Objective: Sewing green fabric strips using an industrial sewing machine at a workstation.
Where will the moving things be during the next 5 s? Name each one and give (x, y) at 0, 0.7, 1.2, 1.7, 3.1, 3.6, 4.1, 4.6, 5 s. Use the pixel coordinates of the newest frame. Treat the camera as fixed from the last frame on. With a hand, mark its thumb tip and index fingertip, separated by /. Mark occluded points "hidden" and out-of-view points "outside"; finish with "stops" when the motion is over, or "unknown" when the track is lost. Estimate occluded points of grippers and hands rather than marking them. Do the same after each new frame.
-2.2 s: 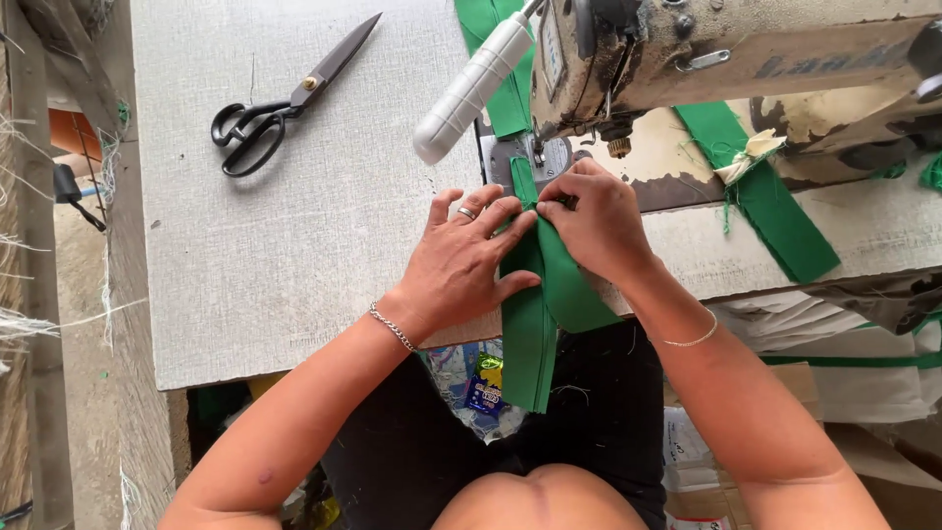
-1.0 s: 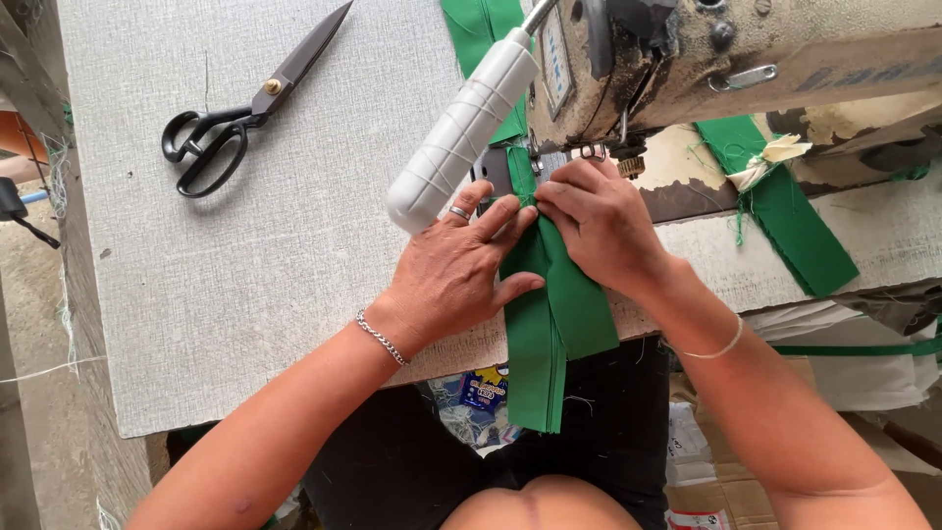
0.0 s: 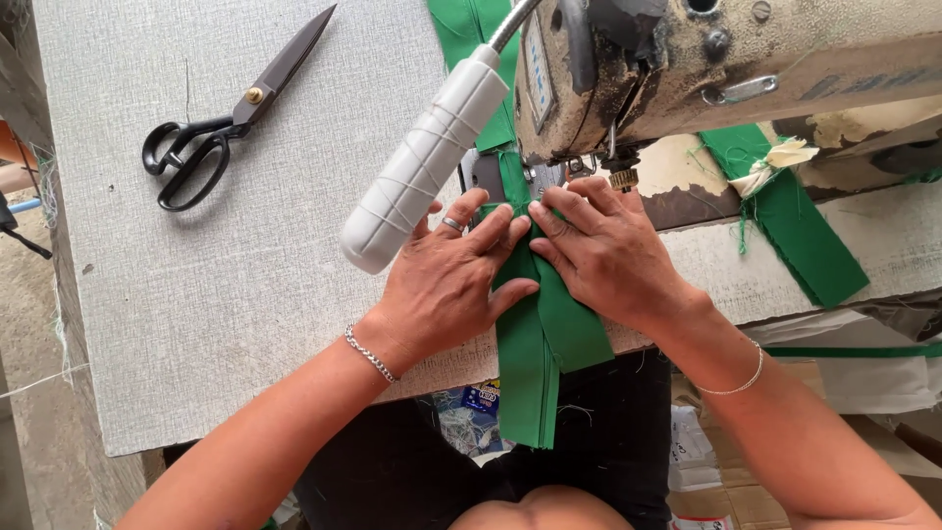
green fabric strip with zipper: (524, 317) (524, 302) (525, 297) (530, 292) (527, 294) (537, 333) (569, 414) (545, 348) (527, 305)
plain green fabric strip: (562, 302) (567, 286) (569, 286) (572, 290) (578, 271) (615, 300) (642, 291) (584, 302) (571, 296)
left hand: (534, 283)/(524, 218) (533, 259)/(526, 198) (537, 252)/(522, 188) (536, 246)/(525, 179) (537, 255)/(525, 189) (593, 291)/(590, 293) (644, 336)/(634, 346) (576, 361)/(587, 332) (525, 324)/(523, 256)
right hand: (530, 240)/(533, 209) (534, 215)/(536, 187) (538, 210)/(536, 178) (540, 202)/(539, 174) (602, 309)/(630, 306) (622, 326)/(652, 273) (598, 234)/(613, 204) (573, 339)/(565, 332) (562, 340)/(557, 328)

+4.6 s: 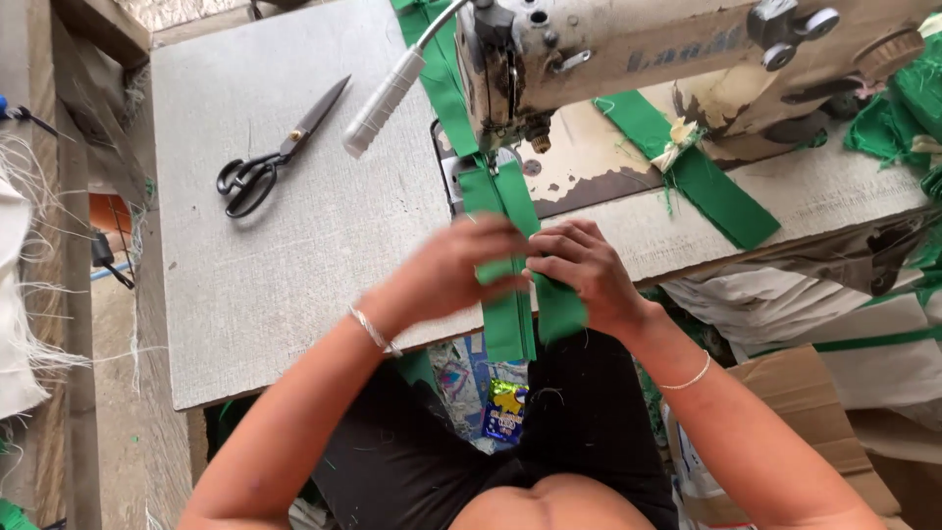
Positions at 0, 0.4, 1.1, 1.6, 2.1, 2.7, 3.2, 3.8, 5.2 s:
green fabric strip with zipper: (502, 265) (501, 264) (496, 260) (494, 242) (492, 246) (484, 209) (476, 188) (471, 174) (471, 171)
plain green fabric strip: (536, 243) (529, 245) (527, 240) (525, 226) (520, 233) (517, 204) (511, 185) stops
left hand: (529, 279)/(532, 253) (502, 281)/(496, 228) (503, 284)/(500, 216) (499, 265)/(499, 207) (499, 275)/(499, 215) (497, 267)/(499, 214) (497, 262)/(500, 218) (505, 232)/(505, 226) (498, 275)/(506, 236)
right hand: (530, 271)/(525, 269) (527, 281)/(522, 272) (532, 289)/(522, 277) (524, 266)/(515, 257) (530, 291)/(512, 277) (532, 253)/(518, 242) (521, 253)/(511, 244) (527, 230)/(515, 225) (521, 253)/(515, 252)

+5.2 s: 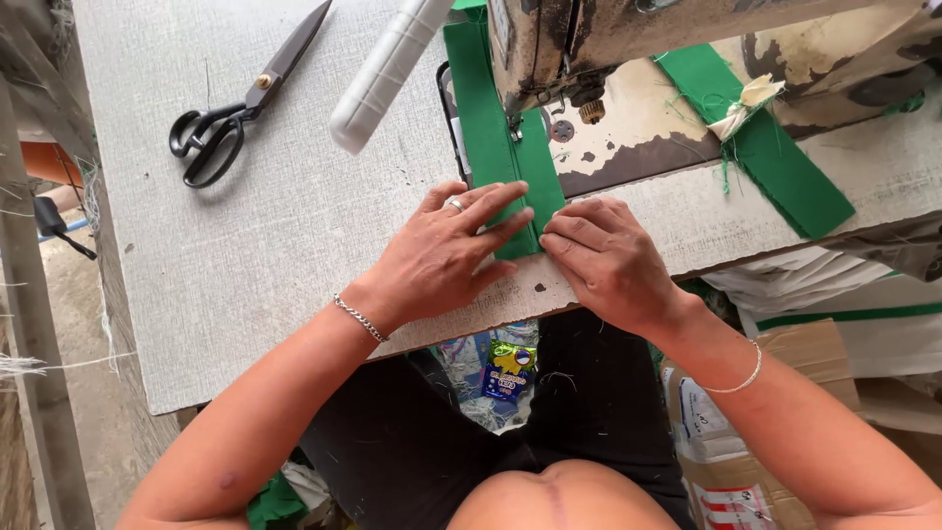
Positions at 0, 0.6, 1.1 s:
green fabric strip with zipper: (489, 140) (480, 116) (474, 98)
plain green fabric strip: (536, 150) (532, 139) (526, 131)
left hand: (518, 268)/(529, 221) (514, 251)/(525, 208) (512, 243)/(521, 187)
right hand: (547, 244)/(540, 242) (536, 216)/(533, 215) (526, 193)/(525, 191)

